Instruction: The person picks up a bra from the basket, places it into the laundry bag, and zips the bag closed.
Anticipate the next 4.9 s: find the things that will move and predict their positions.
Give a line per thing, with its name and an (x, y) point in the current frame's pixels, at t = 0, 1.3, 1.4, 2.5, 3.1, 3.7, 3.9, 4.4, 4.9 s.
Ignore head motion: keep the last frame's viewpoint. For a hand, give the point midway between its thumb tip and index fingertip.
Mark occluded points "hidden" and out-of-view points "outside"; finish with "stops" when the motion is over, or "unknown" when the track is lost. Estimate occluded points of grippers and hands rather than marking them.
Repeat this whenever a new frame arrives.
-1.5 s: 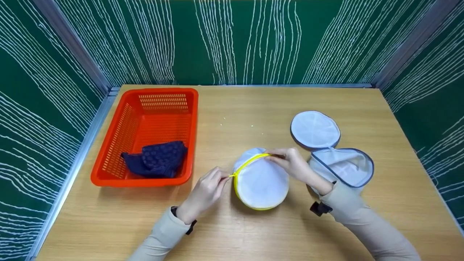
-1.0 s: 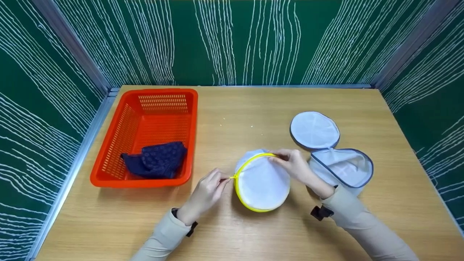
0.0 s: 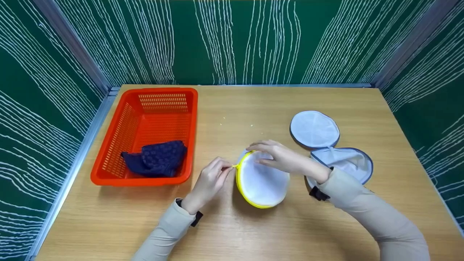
left hand: (242, 167) (242, 170) (241, 172) (240, 184) (241, 183) (240, 177) stops
right hand: (261, 155) (262, 160) (265, 158) (279, 146) (280, 146) (262, 145) (256, 148) (248, 160) (250, 163)

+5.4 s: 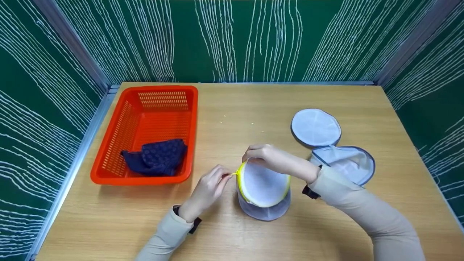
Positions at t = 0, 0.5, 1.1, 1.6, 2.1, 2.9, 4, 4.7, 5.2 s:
white mesh laundry bag with yellow zipper: (264, 187) (264, 185) (263, 184) (264, 183) (265, 181) (263, 178) (257, 155) (255, 132) (252, 118)
left hand: (241, 174) (242, 181) (245, 189) (246, 190) (245, 184) (246, 175) (239, 148) (242, 124) (239, 109)
right hand: (255, 161) (263, 154) (267, 151) (268, 151) (289, 151) (301, 160) (295, 140) (292, 117) (289, 102)

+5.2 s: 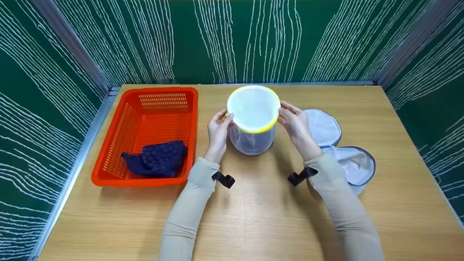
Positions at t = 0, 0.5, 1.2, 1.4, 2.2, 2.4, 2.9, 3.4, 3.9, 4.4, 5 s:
white mesh laundry bag with yellow zipper: (252, 119) (250, 104) (248, 95) (246, 98) (246, 106) stops
left hand: (239, 111) (238, 100) (237, 95) (236, 96) (236, 101) (236, 102) (235, 108) (248, 111) (272, 123) (300, 141) (322, 152)
right hand: (289, 103) (285, 92) (282, 87) (280, 88) (279, 94) (281, 94) (287, 95) (295, 100) (314, 112) (345, 126) (372, 137)

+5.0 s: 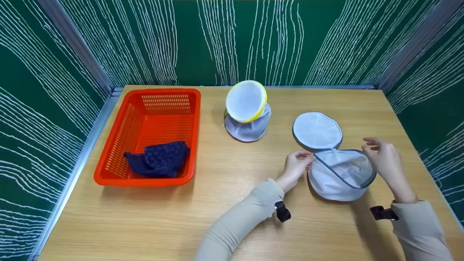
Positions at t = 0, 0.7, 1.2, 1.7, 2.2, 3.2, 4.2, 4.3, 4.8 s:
white mesh laundry bag with gray zipper: (341, 173) (341, 174) (340, 173) (337, 173) (328, 171) (308, 168) (277, 169) (273, 169) (257, 171)
left hand: (323, 155) (327, 161) (323, 165) (320, 165) (312, 162) (290, 161) (255, 165) (252, 165) (236, 169)
right hand: (373, 141) (379, 153) (377, 156) (377, 155) (371, 153) (351, 155) (318, 162) (314, 162) (298, 164)

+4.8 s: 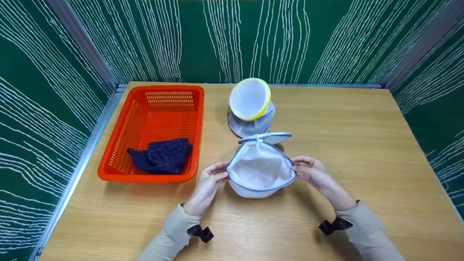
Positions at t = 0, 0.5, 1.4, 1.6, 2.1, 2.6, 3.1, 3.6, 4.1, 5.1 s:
white mesh laundry bag with gray zipper: (260, 169) (256, 171) (255, 178) (255, 180) stops
navy blue lace bra: (164, 157) (164, 157) (164, 157) (164, 157) (164, 157) (164, 157) (164, 157) (164, 157) (180, 154) (173, 157)
left hand: (239, 167) (234, 169) (231, 171) (227, 170) (214, 167) (201, 162) (192, 157) (184, 162) (182, 165) (172, 166)

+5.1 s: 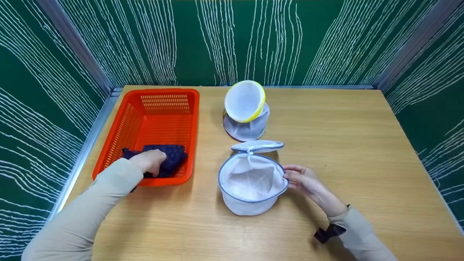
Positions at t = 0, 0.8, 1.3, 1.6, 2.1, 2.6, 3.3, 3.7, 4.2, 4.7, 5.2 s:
navy blue lace bra: (168, 159) (168, 154) (168, 148) (169, 141) (168, 131) (175, 119) (200, 104) (225, 113) (243, 134) (248, 153) (247, 162)
left hand: (168, 169) (165, 158) (168, 149) (168, 144) (169, 135) (172, 127) (194, 118) (217, 125) (235, 143) (242, 157) (244, 165)

